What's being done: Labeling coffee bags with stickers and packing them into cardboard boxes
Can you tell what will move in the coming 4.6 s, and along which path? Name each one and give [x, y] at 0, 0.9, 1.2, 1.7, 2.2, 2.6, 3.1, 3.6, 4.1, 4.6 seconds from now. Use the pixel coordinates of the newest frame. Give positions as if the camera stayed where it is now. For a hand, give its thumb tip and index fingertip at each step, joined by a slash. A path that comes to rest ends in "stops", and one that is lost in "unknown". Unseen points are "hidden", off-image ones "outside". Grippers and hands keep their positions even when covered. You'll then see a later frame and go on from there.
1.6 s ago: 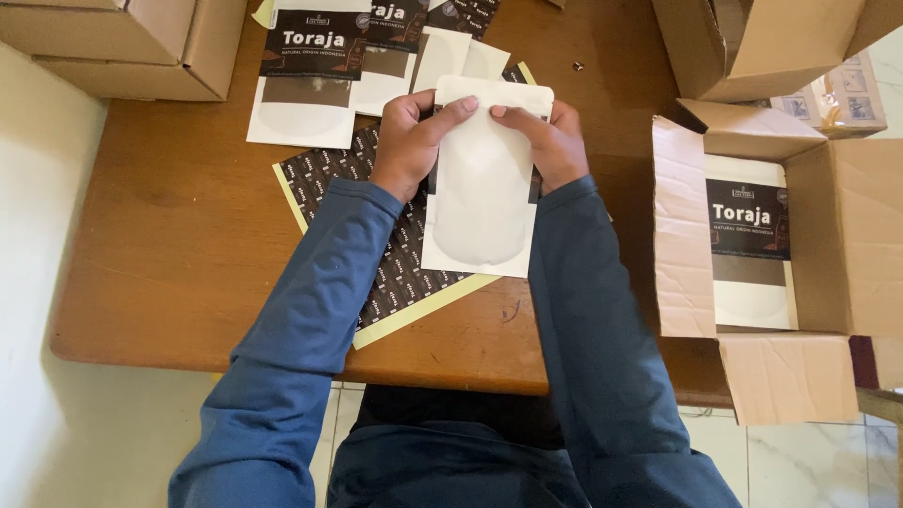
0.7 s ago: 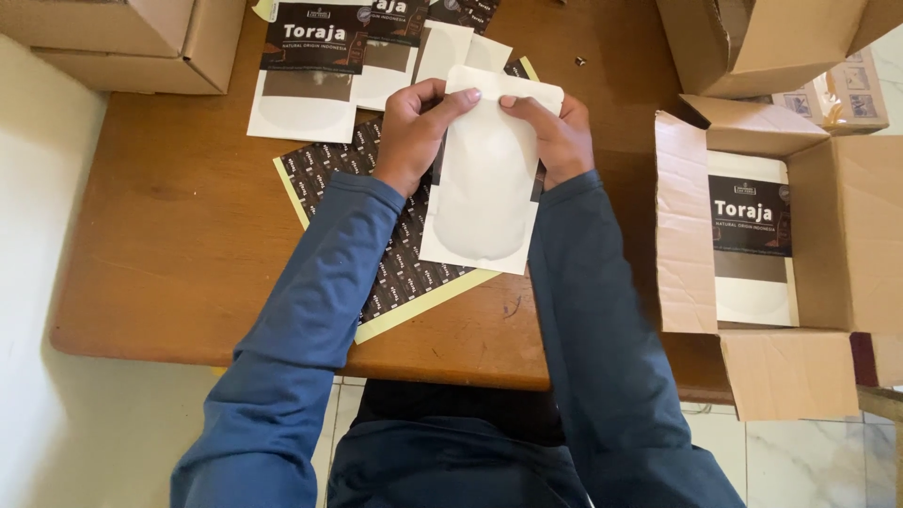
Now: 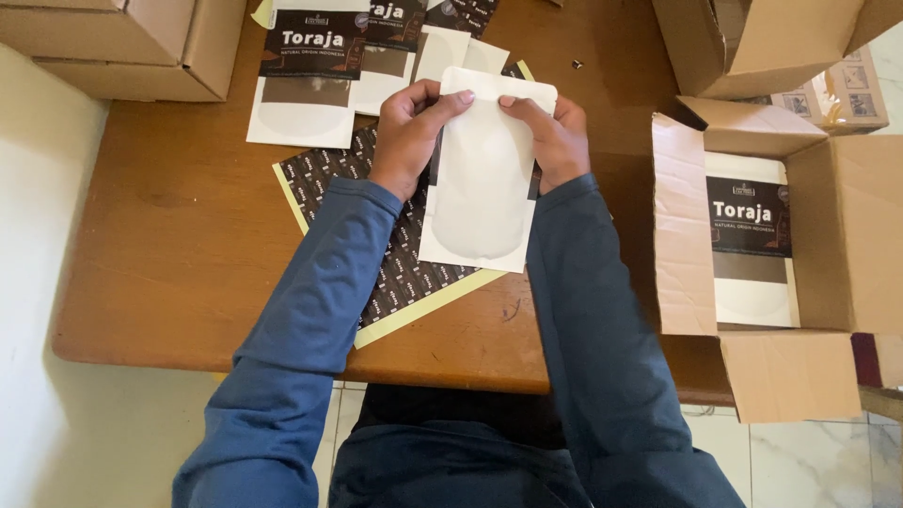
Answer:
white coffee pouch with dark label: [485, 169] [481, 155] [478, 155] [475, 154] [469, 160] [475, 166] [473, 171] [474, 174] [478, 179] [480, 181]
left hand: [468, 96]/[461, 105] [449, 82]/[443, 90] [446, 81]/[442, 90] [456, 88]/[452, 110] [456, 88]/[441, 118] [468, 93]/[463, 109] [472, 101]/[471, 105] [475, 105]/[472, 112] [477, 109]/[474, 115] [477, 110]/[466, 124]
right hand: [503, 97]/[509, 100] [511, 92]/[509, 97] [517, 93]/[519, 98] [517, 82]/[520, 109] [507, 89]/[505, 111] [505, 100]/[503, 108] [496, 104]/[501, 116] [493, 108]/[501, 115] [490, 111]/[495, 112] [492, 114]/[495, 110]

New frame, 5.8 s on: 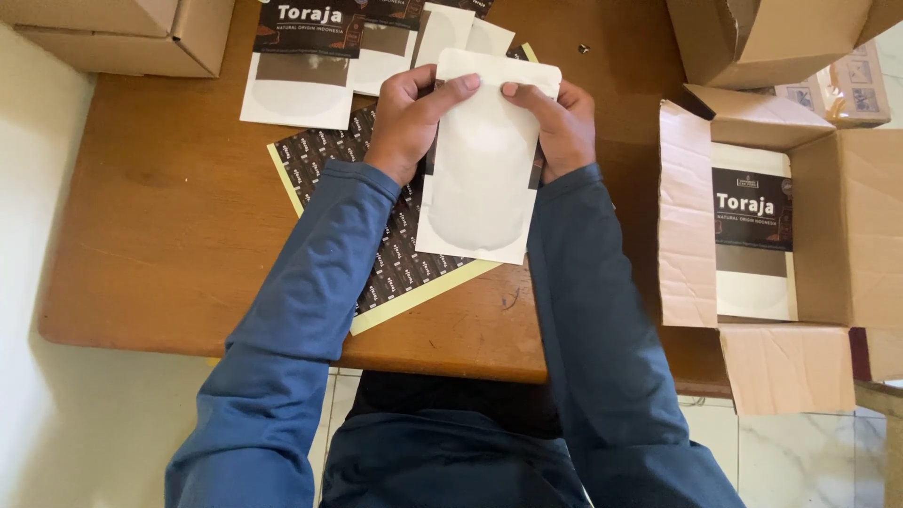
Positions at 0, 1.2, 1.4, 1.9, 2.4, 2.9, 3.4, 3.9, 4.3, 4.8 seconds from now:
white coffee pouch with dark label: [485, 155] [487, 143] [486, 137] [478, 133] [481, 125] [482, 133] [482, 133] [484, 126] stops
left hand: [476, 81]/[472, 84] [457, 63]/[463, 83] [444, 54]/[454, 88] [451, 51]/[412, 102] [440, 54]/[447, 44] [441, 57]/[458, 61] [443, 54]/[453, 56] [454, 65]/[430, 108] [440, 52]/[466, 75] [436, 51]/[407, 102]
right hand: [506, 87]/[512, 87] [527, 70]/[522, 81] [538, 62]/[523, 74] [547, 62]/[530, 88] [547, 66]/[543, 96] [529, 70]/[521, 73] [529, 70]/[522, 61] [536, 65]/[527, 65] stops

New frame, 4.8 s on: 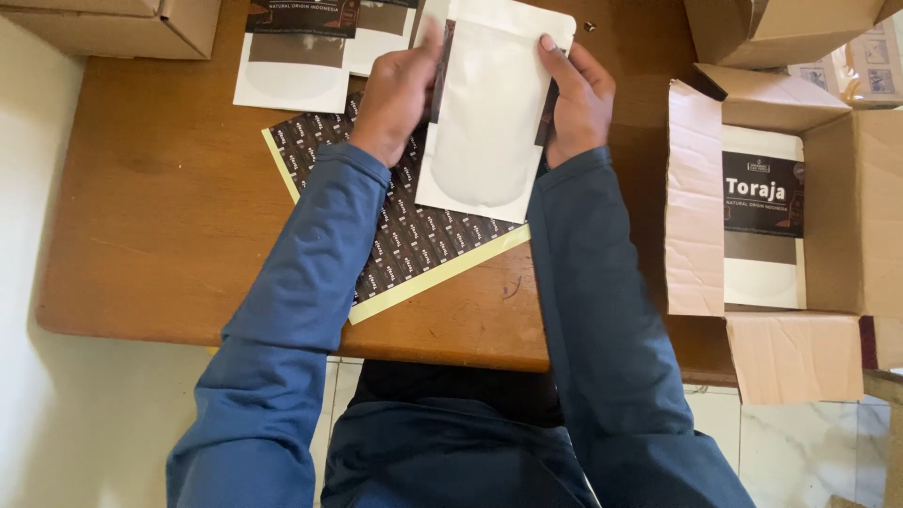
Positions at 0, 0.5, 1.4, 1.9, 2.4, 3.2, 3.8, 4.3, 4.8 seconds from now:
white coffee pouch with dark label: [492, 107] [496, 103] [472, 97] [459, 157] [461, 167] [454, 179] [450, 175] [454, 176] [463, 169]
left hand: [435, 29]/[405, 84] [467, 60]/[475, 65] [441, 67]/[439, 75] [431, 111]/[458, 103] [471, 112]/[463, 119] [473, 126]/[461, 127] [439, 123]/[463, 114] [476, 110]/[463, 124] [453, 112]/[450, 115]
right hand: [544, 42]/[537, 44] [553, 41]/[549, 37] [539, 73]/[543, 64] [487, 86]/[488, 68] [483, 99]/[491, 106] [475, 107]/[481, 121] [497, 97]/[509, 42] [478, 98]/[486, 62] [497, 91]/[510, 60]

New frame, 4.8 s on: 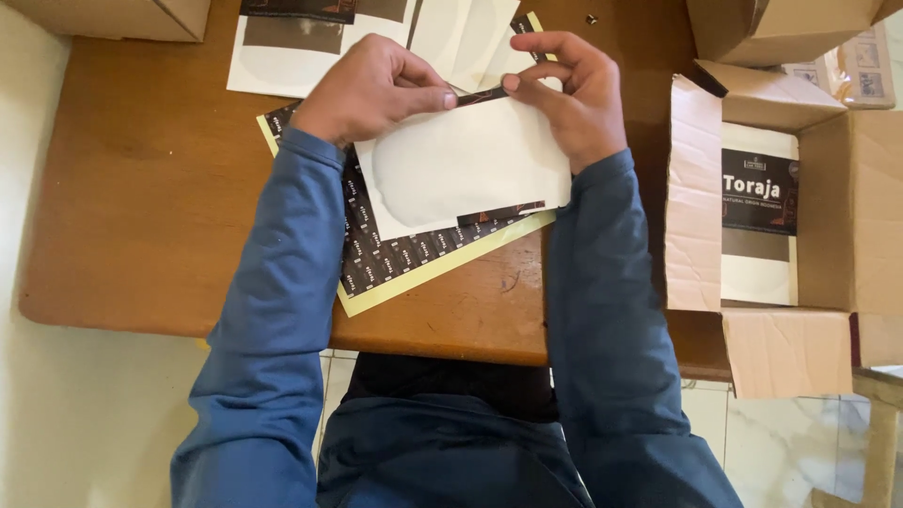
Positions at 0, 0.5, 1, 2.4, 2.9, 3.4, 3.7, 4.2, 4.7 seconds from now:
white coffee pouch with dark label: [464, 159] [466, 157] [464, 158] [457, 162] [462, 85] [482, 77] [486, 81] [484, 95] [482, 113]
left hand: [456, 100]/[453, 103] [449, 103]/[454, 99] [430, 105]/[455, 102] [429, 116]/[451, 109] [411, 61]/[421, 34] [423, 69]/[423, 41] [430, 86]/[429, 49] [431, 108]/[436, 71] [634, 344]/[672, 391]
right hand: [501, 80]/[515, 48] [506, 78]/[519, 44] [504, 79]/[517, 47] [509, 82]/[500, 54] [602, 12]/[545, 31] [549, 43]/[547, 58] [562, 42]/[551, 35] [556, 42]/[545, 42] [548, 44]/[556, 84]

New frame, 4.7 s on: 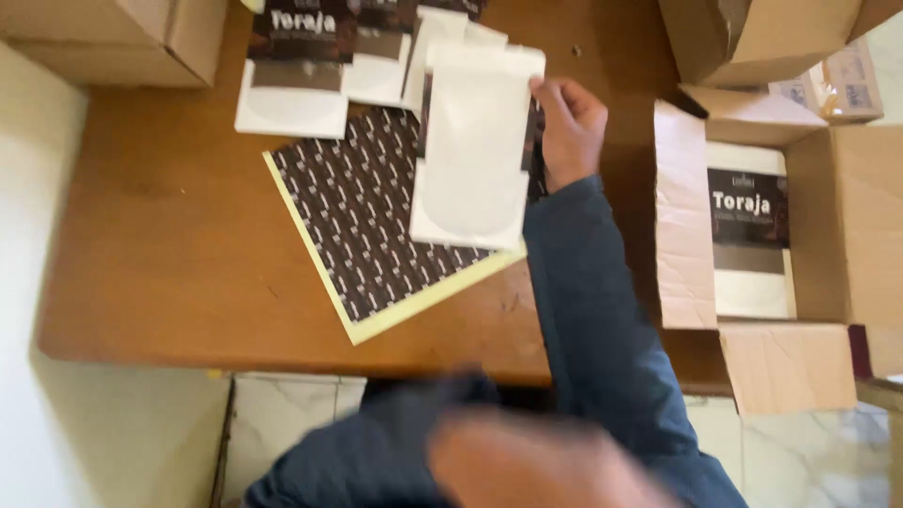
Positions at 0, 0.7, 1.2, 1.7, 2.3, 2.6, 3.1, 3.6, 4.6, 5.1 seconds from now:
white coffee pouch with dark label: [477, 145] [476, 164] [467, 168] [461, 168] [457, 186] [456, 185] [453, 182] [456, 161] [459, 163] [468, 157]
left hand: [610, 365]/[653, 409] [529, 63]/[534, 30] [487, 72]/[466, 91] [480, 69]/[456, 84] [493, 112]/[423, 110] [488, 107]/[417, 107] [476, 104]/[444, 109] [462, 76]/[426, 95] [457, 82]/[448, 93] [459, 82]/[447, 92]
right hand: [537, 81]/[545, 118] [514, 98]/[521, 110] [496, 112]/[493, 119] [484, 118]/[488, 131] [477, 142]/[472, 136] [484, 158]/[473, 119] [477, 143]/[472, 128] [490, 143]/[480, 107] [498, 127]/[502, 143] [516, 102]/[524, 116]

